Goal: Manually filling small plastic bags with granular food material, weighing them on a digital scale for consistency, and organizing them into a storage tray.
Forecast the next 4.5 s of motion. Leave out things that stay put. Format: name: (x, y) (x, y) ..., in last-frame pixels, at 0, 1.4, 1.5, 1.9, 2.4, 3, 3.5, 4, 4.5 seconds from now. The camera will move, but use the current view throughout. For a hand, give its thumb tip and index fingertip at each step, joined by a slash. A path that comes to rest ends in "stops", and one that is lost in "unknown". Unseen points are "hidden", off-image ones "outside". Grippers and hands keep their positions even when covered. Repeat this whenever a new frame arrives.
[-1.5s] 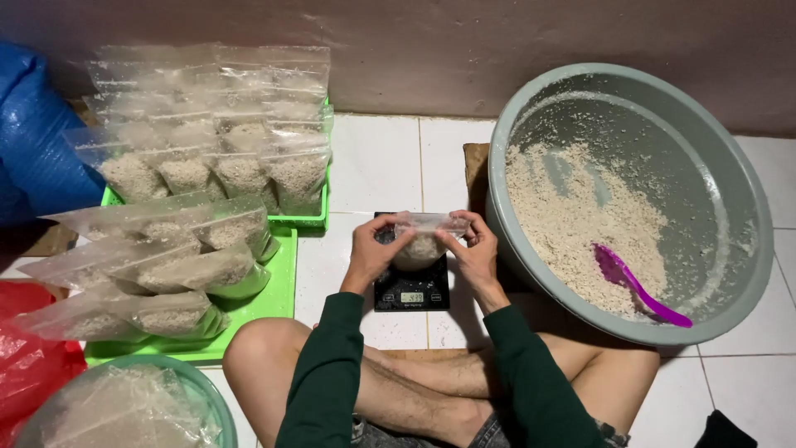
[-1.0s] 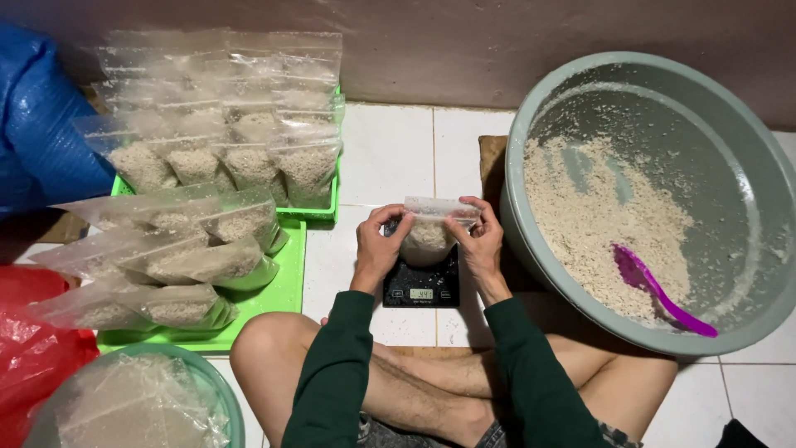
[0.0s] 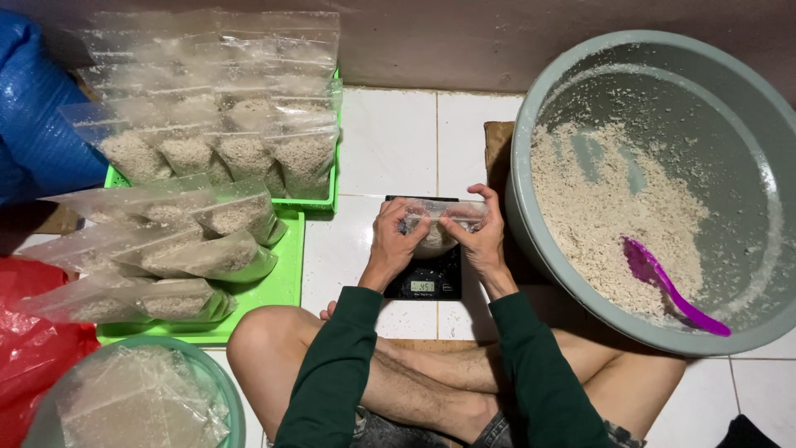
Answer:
left hand: (429, 221)/(427, 218) (432, 223)/(426, 220) (434, 224)/(427, 220) (433, 221)/(427, 221) (432, 221)/(426, 219) (430, 223)/(424, 220) (435, 228)/(423, 219) (436, 228)/(424, 216) (400, 231)/(393, 226)
right hand: (440, 221)/(468, 187) (443, 218)/(482, 196) (445, 219)/(483, 196) (450, 217)/(486, 193) (459, 216)/(494, 198) (463, 219)/(500, 194) (439, 222)/(473, 191) (437, 226)/(461, 192) (429, 225)/(457, 182)

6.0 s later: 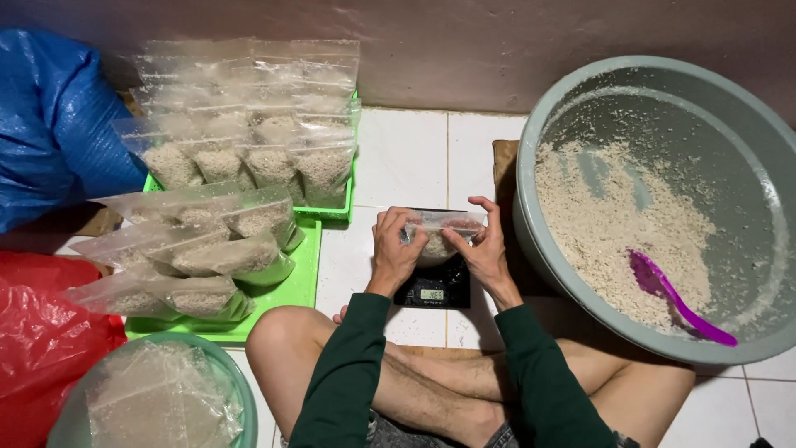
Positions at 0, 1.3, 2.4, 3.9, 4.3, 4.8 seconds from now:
filled zip bag of grains: (438, 238) (438, 235) (377, 239) (385, 96) (385, 78) (385, 78)
left hand: (425, 231)/(422, 226) (423, 227)/(417, 222) (370, 267)/(346, 245) (403, 118)/(361, 103) (403, 99)/(356, 90) (414, 91)/(396, 97)
right hand: (440, 230)/(466, 195) (449, 229)/(477, 202) (378, 235)/(409, 226) (430, 321)/(430, 307) (426, 330)/(429, 309) (421, 329)/(425, 315)

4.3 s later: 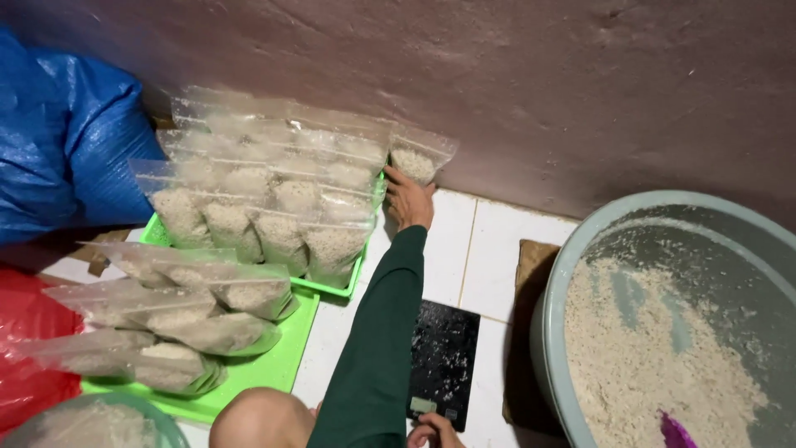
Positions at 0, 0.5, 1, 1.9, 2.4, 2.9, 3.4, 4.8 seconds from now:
filled zip bag of grains: (415, 159) (416, 162) (409, 180) stops
clear plastic zip bag: hidden hidden hidden outside outside (291, 412) (467, 375) (479, 370)
left hand: (431, 184)/(383, 167) (444, 182)/(424, 183) (458, 219)/(432, 191) outside outside (361, 419)/(198, 375) (499, 439)/(453, 329) (474, 368)/(450, 335)
right hand: (415, 443)/(421, 418) (410, 445)/(417, 428) (414, 447)/(433, 408) outside/(429, 411) outside/(449, 407) outside/(446, 439) (480, 440)/(495, 416) (498, 377)/(514, 377)

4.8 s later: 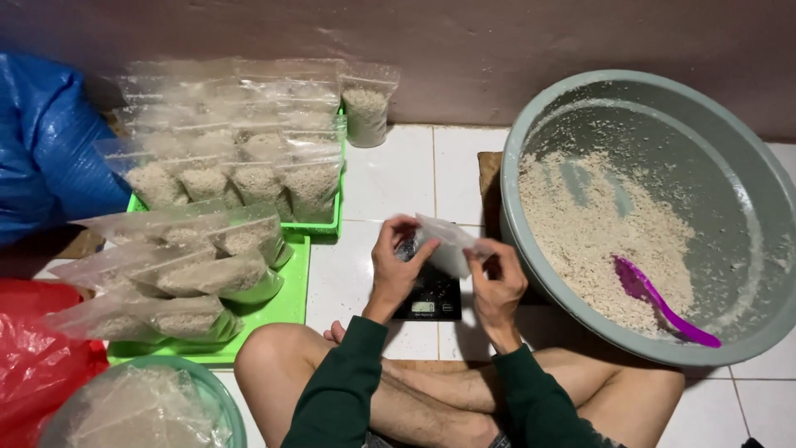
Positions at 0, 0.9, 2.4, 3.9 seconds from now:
clear plastic zip bag: (445, 244) (465, 245) (456, 261) (434, 251)
left hand: (441, 242)/(416, 221) (415, 237)/(411, 222) (422, 242)/(430, 242) (452, 286)/(438, 221)
right hand: (463, 248)/(476, 243) (432, 276)/(495, 204) (434, 294)/(480, 230) (447, 312)/(454, 235)

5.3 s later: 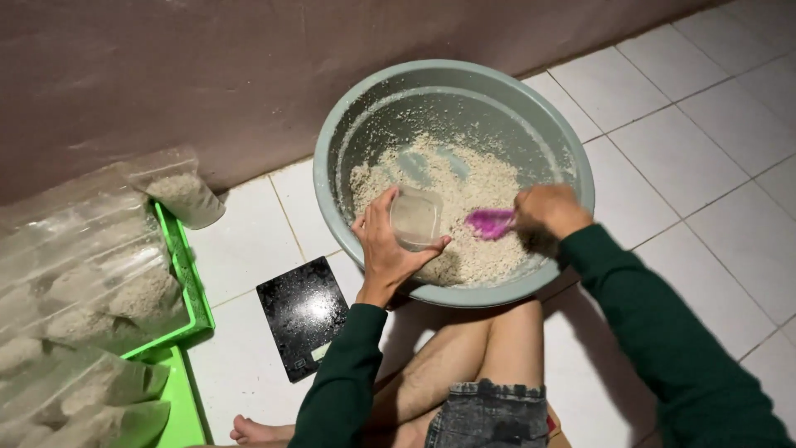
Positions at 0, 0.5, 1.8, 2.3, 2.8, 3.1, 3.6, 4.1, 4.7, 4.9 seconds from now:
clear plastic zip bag: (417, 218) (423, 215) (420, 209) (427, 211) stops
purple plastic scoop: (500, 223) (495, 197) (477, 188) (473, 191) (461, 193) (461, 199) (515, 170) (502, 211) (501, 225) (511, 191)
right hand: (518, 225)/(528, 218) (516, 206)/(524, 200) (515, 189)/(509, 209) (493, 198)/(500, 199) (484, 201)/(490, 200) (481, 207)/(487, 207) (540, 185)/(545, 184) (518, 215)/(529, 213) (523, 226)/(527, 235) (540, 203)/(535, 212)

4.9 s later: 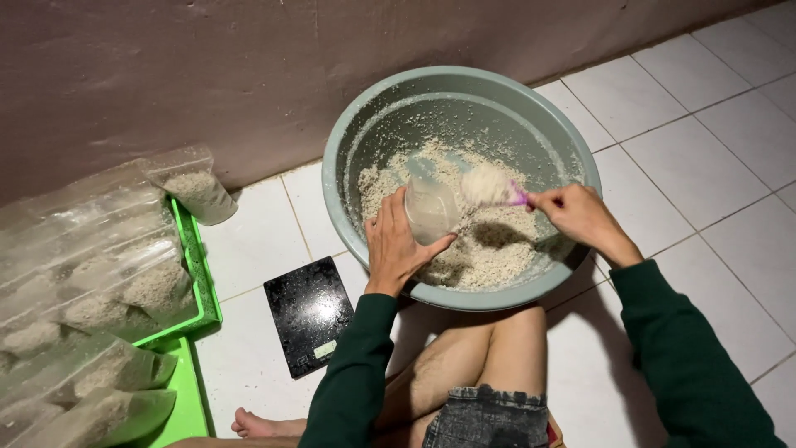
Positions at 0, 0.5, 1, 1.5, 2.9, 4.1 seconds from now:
purple plastic scoop: (511, 195) (474, 191) (467, 191) (461, 192) (515, 218) (492, 180)
right hand: (540, 208)/(535, 218) (500, 197)/(496, 208) (484, 205)/(489, 200) (485, 206)/(492, 204) (530, 224)/(541, 222) (520, 189)/(524, 208)

